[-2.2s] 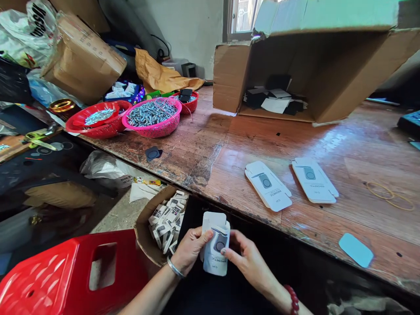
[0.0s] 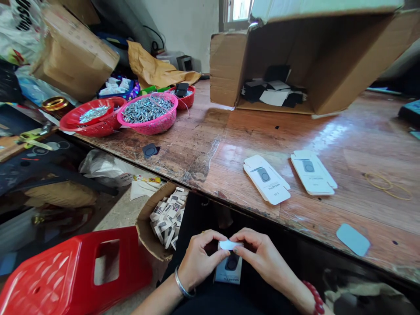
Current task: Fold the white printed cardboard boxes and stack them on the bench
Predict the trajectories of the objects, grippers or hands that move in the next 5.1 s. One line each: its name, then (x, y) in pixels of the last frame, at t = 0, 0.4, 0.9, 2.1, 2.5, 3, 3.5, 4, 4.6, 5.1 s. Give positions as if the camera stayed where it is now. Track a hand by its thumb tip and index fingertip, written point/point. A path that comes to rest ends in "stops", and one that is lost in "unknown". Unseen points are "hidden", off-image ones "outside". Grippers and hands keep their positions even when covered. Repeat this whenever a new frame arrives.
white printed cardboard box: (228, 262) (228, 264) (227, 265) (223, 259) (162, 211) hidden hidden hidden hidden hidden
white printed cardboard box: (266, 179) (266, 179) (266, 179) (266, 179) (266, 179) (268, 176) (227, 228) (217, 255) (219, 236) (225, 246)
left hand: (229, 252)/(229, 245) (228, 244)/(230, 246) (225, 246)/(227, 248) (221, 248)/(219, 239) (173, 206)/(163, 200) (213, 211)/(215, 213) (215, 223)/(233, 212) (220, 241)/(236, 231) (215, 223)/(219, 229) (221, 238)/(214, 221)
right hand: (231, 246)/(228, 246) (231, 242)/(226, 245) (230, 246)/(221, 248) (228, 249)/(223, 238) (261, 190)/(267, 178) (269, 181)/(277, 167) (234, 225)/(238, 225) (224, 243)/(227, 240) (224, 233)/(226, 242) (237, 236)/(233, 227)

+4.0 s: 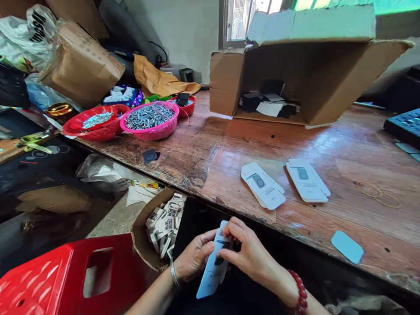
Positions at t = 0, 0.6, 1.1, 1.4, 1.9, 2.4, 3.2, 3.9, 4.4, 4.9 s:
white printed cardboard box: (214, 262) (217, 242) (222, 253) (222, 265) (223, 269) (224, 273) (221, 270) (180, 226) hidden hidden
left hand: (217, 246)/(233, 238) (213, 229)/(217, 235) (219, 244)/(212, 228) (217, 256)/(216, 247) (220, 253)/(218, 244) (224, 256)/(224, 253) (218, 256)/(220, 252) (169, 214)/(168, 217) (184, 216)/(183, 213) (210, 222)/(212, 220)
right hand: (221, 249)/(224, 246) (222, 239)/(224, 249) (234, 243)/(230, 233) (231, 247)/(228, 252) (228, 247)/(225, 247) (226, 256)/(227, 260) (228, 256)/(223, 247) outside unknown

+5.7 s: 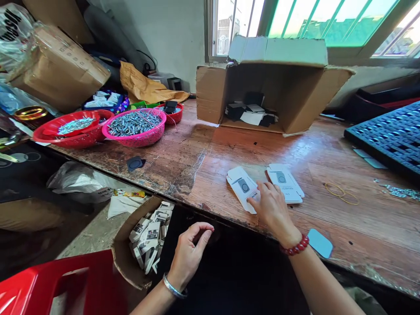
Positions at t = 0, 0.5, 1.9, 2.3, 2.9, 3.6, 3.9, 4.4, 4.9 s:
white printed cardboard box: (244, 188) (248, 189) (199, 246) (206, 257) (207, 270) (207, 279) (207, 281) (208, 282) (207, 286)
left hand: (210, 230)/(214, 230) (212, 232)/(214, 231) (194, 239)/(200, 236) (203, 250)/(191, 233) (201, 262)/(202, 253) (204, 259)/(203, 259) (207, 260)/(207, 263) (205, 269)/(206, 269) (207, 275)/(213, 265)
right hand: (251, 197)/(254, 185) (255, 188)/(255, 189) (207, 246)/(210, 241) (212, 250)/(213, 247) (216, 255)/(213, 257) (213, 264)/(211, 262) (210, 258)/(211, 263) (212, 260)/(211, 269) (213, 268)/(211, 273)

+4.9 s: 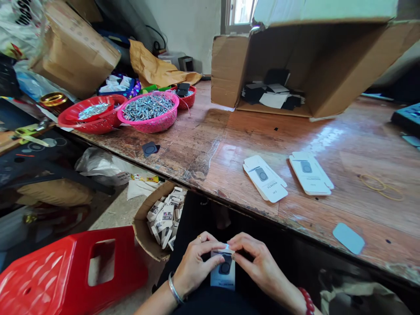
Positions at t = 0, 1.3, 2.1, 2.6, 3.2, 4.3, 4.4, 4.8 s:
white printed cardboard box: (264, 178) (225, 231) (212, 225) (224, 242) (226, 253) (227, 260) stops
left hand: (223, 257)/(228, 249) (216, 230)/(234, 220) (215, 217)/(218, 224) (220, 233)/(211, 217) (226, 243)/(220, 243) (224, 243)/(229, 242) (224, 252)/(227, 242) (227, 251)/(227, 250)
right hand: (230, 252)/(227, 256) (229, 234)/(237, 228) (221, 233)/(221, 224) (233, 233)/(230, 222) (233, 235)/(231, 235) (231, 242)/(228, 247) (232, 249)/(226, 246) (230, 249)/(227, 251)

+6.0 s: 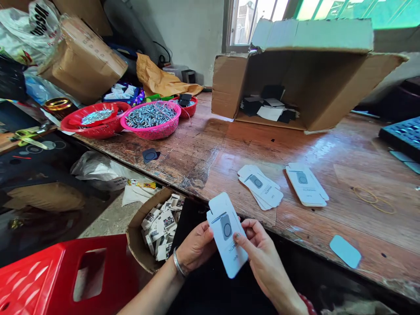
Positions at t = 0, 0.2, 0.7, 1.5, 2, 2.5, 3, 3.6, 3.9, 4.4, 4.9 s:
white printed cardboard box: (227, 234) (224, 246) (222, 271) (216, 248) (224, 258) (225, 275) (226, 282) (226, 283) (225, 285) (164, 223) hidden
white printed cardboard box: (260, 186) (260, 186) (260, 186) (260, 186) (260, 186) (260, 186) (260, 186) (260, 186) (260, 186) (258, 185) (239, 217)
left hand: (215, 233)/(233, 225) (218, 242)/(233, 237) (224, 259)/(235, 263) (213, 232)/(214, 241) (222, 254)/(216, 231) (222, 255)/(217, 259) (226, 266)/(227, 262) (226, 262)/(228, 264) (226, 275)/(226, 271) (163, 211)/(155, 207) (213, 238)/(229, 218)
right hand: (235, 232)/(240, 230) (235, 236)/(238, 225) (233, 257)/(230, 246) (222, 242)/(223, 256) (235, 247)/(231, 234) (233, 252)/(231, 260) (232, 265)/(231, 271) (232, 260)/(231, 268) (231, 275)/(227, 274) (260, 189)/(263, 178) (249, 216)/(248, 214)

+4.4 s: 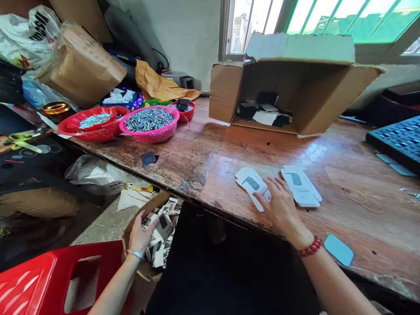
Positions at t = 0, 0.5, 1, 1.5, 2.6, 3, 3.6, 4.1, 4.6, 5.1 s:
white printed cardboard box: (255, 186) (237, 218) (225, 261) (214, 269) (222, 261) (220, 278) (222, 282) (222, 285) (219, 287) (164, 224)
left hand: (162, 214)/(153, 210) (212, 239)/(227, 219) (221, 255)/(232, 245) (217, 262)/(229, 257) (221, 256)/(214, 238) (216, 265)/(210, 271) (221, 268)/(219, 264) (222, 261)/(224, 265) (222, 278)/(221, 270) (162, 211)/(152, 210)
right hand: (257, 190)/(259, 180) (246, 216)/(246, 215) (228, 249)/(221, 235) (226, 260)/(223, 243) (231, 250)/(229, 241) (228, 258)/(228, 273) (229, 263)/(226, 270) (225, 260)/(225, 269) (224, 270)/(219, 270) (255, 195)/(258, 184)

